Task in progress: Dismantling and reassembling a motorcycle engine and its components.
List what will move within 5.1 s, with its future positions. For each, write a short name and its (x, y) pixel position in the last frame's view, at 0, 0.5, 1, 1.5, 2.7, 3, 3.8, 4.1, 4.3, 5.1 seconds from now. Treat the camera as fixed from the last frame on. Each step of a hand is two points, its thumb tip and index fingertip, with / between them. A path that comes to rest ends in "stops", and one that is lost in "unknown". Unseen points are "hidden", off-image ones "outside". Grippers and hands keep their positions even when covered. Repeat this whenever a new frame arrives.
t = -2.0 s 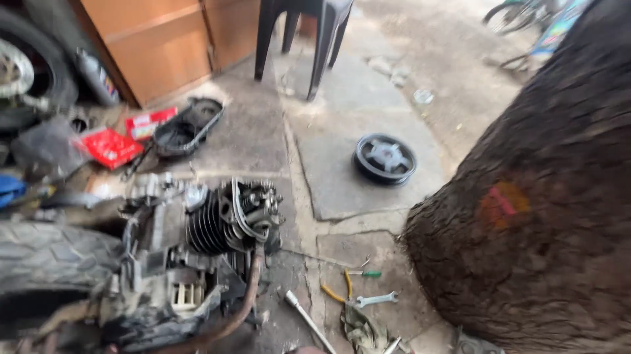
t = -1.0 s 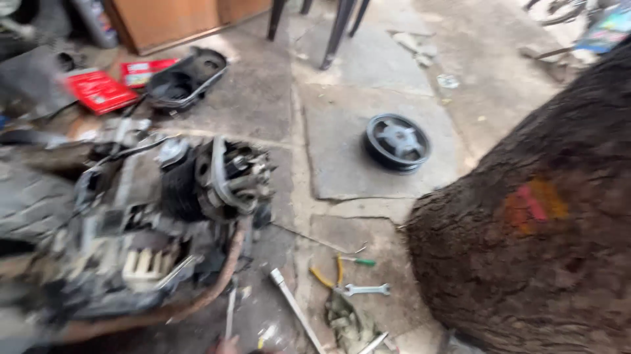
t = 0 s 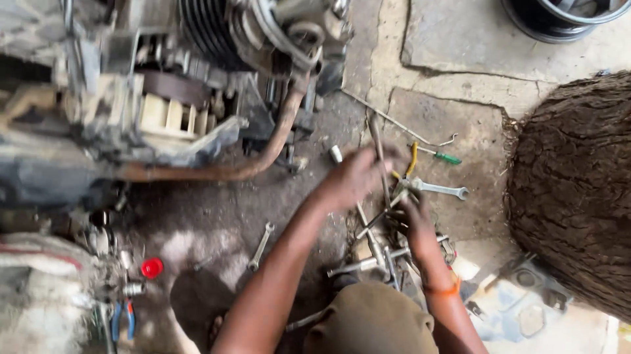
slim T-handle socket wrench: (383, 177) (366, 157) hidden hidden (366, 108) (367, 105) (362, 94) (344, 93) (315, 103) (329, 98)
thick T-handle socket wrench: (361, 212) (361, 212) (361, 212) (361, 212) (361, 212) (361, 212) (361, 212) (361, 212) (358, 206) (349, 185)
left hand: (392, 167)/(399, 164) (347, 98)/(349, 93) (337, 85)/(332, 73) (326, 78)/(318, 58) (317, 68)/(330, 49) (314, 65)/(333, 43) (316, 66)/(327, 42) (320, 64)/(329, 36) (332, 82)/(335, 62) (354, 127)/(337, 110)
right hand: (405, 203)/(405, 193) (375, 152)/(376, 140) (371, 140)/(365, 136) (373, 152)/(369, 151) (393, 129)/(399, 121) (397, 127)/(408, 118) (391, 112)/(403, 103) (367, 113)/(363, 114) (356, 111)/(352, 120) (410, 124)/(379, 127)

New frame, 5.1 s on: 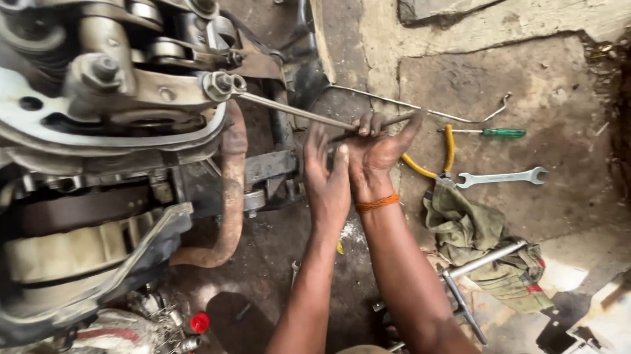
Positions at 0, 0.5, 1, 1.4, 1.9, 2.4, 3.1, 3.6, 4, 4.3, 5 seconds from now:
thick T-handle socket wrench: (373, 191) (364, 189) (441, 187) (447, 221) stops
left hand: (346, 146)/(321, 126) (344, 131)/(340, 126) (344, 118)/(338, 123) (367, 113)/(371, 133) (337, 121)/(340, 122) (316, 123)/(296, 112) (297, 108)/(296, 105) (299, 106)/(299, 93) (317, 105)/(326, 107) (324, 100)/(334, 103) (317, 103)/(323, 102)
right hand: (427, 113)/(385, 129) (372, 180)/(377, 165) (422, 171)/(433, 155) (371, 137)/(366, 120) (369, 174)/(361, 146) (358, 143)/(362, 138) (329, 135)/(333, 120) (344, 127)/(347, 114) (321, 146)/(322, 131) (345, 117)/(350, 111) (333, 143)/(326, 128)

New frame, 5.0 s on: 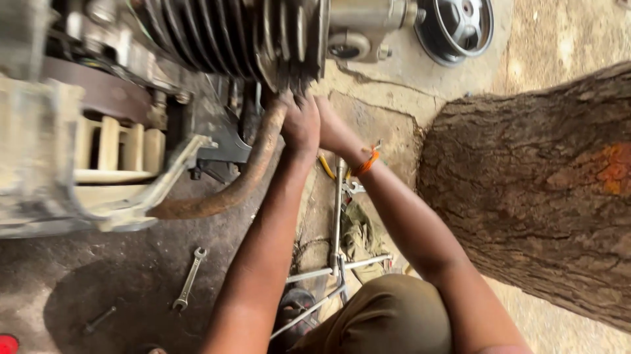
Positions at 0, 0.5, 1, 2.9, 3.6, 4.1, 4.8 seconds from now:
slim T-handle socket wrench: hidden hidden (322, 120) (334, 174) (312, 171) (346, 145) (315, 120)
left hand: (303, 84)/(301, 86) (289, 90)/(301, 98) (300, 78)/(313, 64) (252, 44)/(280, 36) (326, 94)/(346, 89) (328, 87)/(326, 105) (340, 82)/(333, 98)
right hand: (294, 124)/(294, 109) (293, 101)/(306, 101) (318, 132)/(324, 138) (322, 189)/(331, 203) (305, 184)/(312, 191) (329, 155)/(329, 169) (332, 140)/(322, 137)

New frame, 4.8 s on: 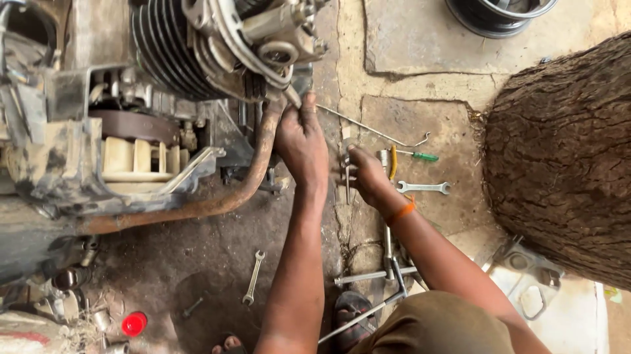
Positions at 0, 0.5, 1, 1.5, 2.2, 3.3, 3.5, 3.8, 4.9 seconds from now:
slim T-handle socket wrench: (320, 133) (306, 125) (322, 134) (288, 130) (286, 124) (300, 119) (298, 127) (289, 124) (310, 123)
left hand: (314, 96)/(320, 110) (309, 112)/(308, 108) (322, 109)/(324, 133) (310, 103)/(314, 118) (305, 95)/(311, 111) (307, 98)/(309, 95) (308, 96)/(312, 105) (305, 96)/(311, 108) (310, 101)/(316, 102)
right hand: (351, 148)/(345, 146) (338, 121)/(324, 124) (345, 160)/(348, 152) (349, 152)/(333, 148) (357, 147)/(344, 146) (338, 158)/(342, 149) (343, 163)/(345, 148) (345, 163)/(336, 145) (353, 161)/(342, 153)

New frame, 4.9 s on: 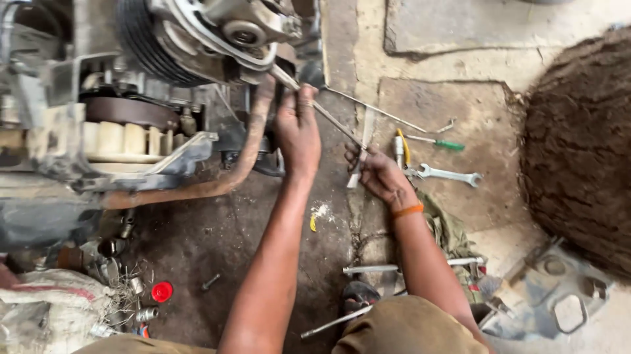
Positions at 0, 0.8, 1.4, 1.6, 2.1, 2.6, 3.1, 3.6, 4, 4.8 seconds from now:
slim T-handle socket wrench: (325, 113) (393, 231) (279, 240) (279, 240) (347, 235) (406, 230) (352, 147) (314, 127) (310, 117) (310, 114)
left hand: (305, 89)/(314, 90) (290, 95)/(301, 83) (280, 77)/(283, 93) (291, 76)/(292, 97) (350, 174)/(347, 177) (320, 179)/(324, 181) (320, 140)/(323, 136) (303, 104)/(305, 103) (306, 101)/(300, 94) (322, 133)/(337, 135)
right hand: (364, 152)/(353, 144) (428, 263)/(423, 258) (387, 90)/(372, 49) (319, 95)/(313, 62) (371, 256)/(374, 247) (428, 274)/(430, 260) (368, 186)/(370, 181) (350, 162)/(343, 159) (338, 142)/(329, 145) (353, 147)/(356, 137)

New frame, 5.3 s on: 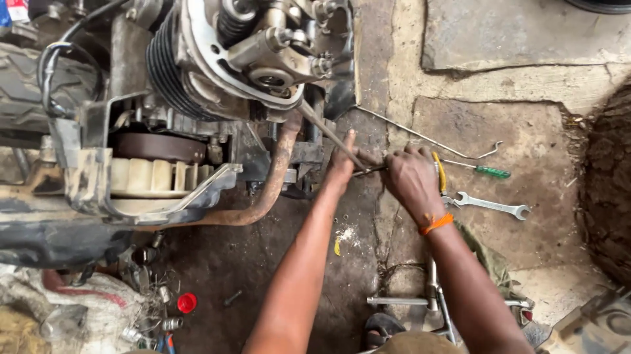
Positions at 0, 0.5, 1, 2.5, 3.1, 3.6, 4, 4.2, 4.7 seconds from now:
slim T-handle socket wrench: (333, 138) (339, 139) (331, 136) (337, 130) (316, 117) (393, 174) (428, 208) (431, 215) (421, 220)
left hand: (351, 132)/(371, 154) (381, 175)/(388, 165) (373, 171)/(377, 163) (377, 156)/(373, 146) (367, 162)/(361, 155) (431, 263)/(434, 256) (417, 283)/(428, 272) (406, 292)/(415, 282) (293, 313)/(294, 307)
right hand: (385, 165)/(396, 161) (399, 172)/(393, 165) (383, 193)/(389, 178) (379, 190)/(386, 187) (320, 118)/(323, 82) (292, 114)/(302, 97) (297, 106)/(309, 94) (292, 102)/(303, 83) (291, 109)/(304, 94)

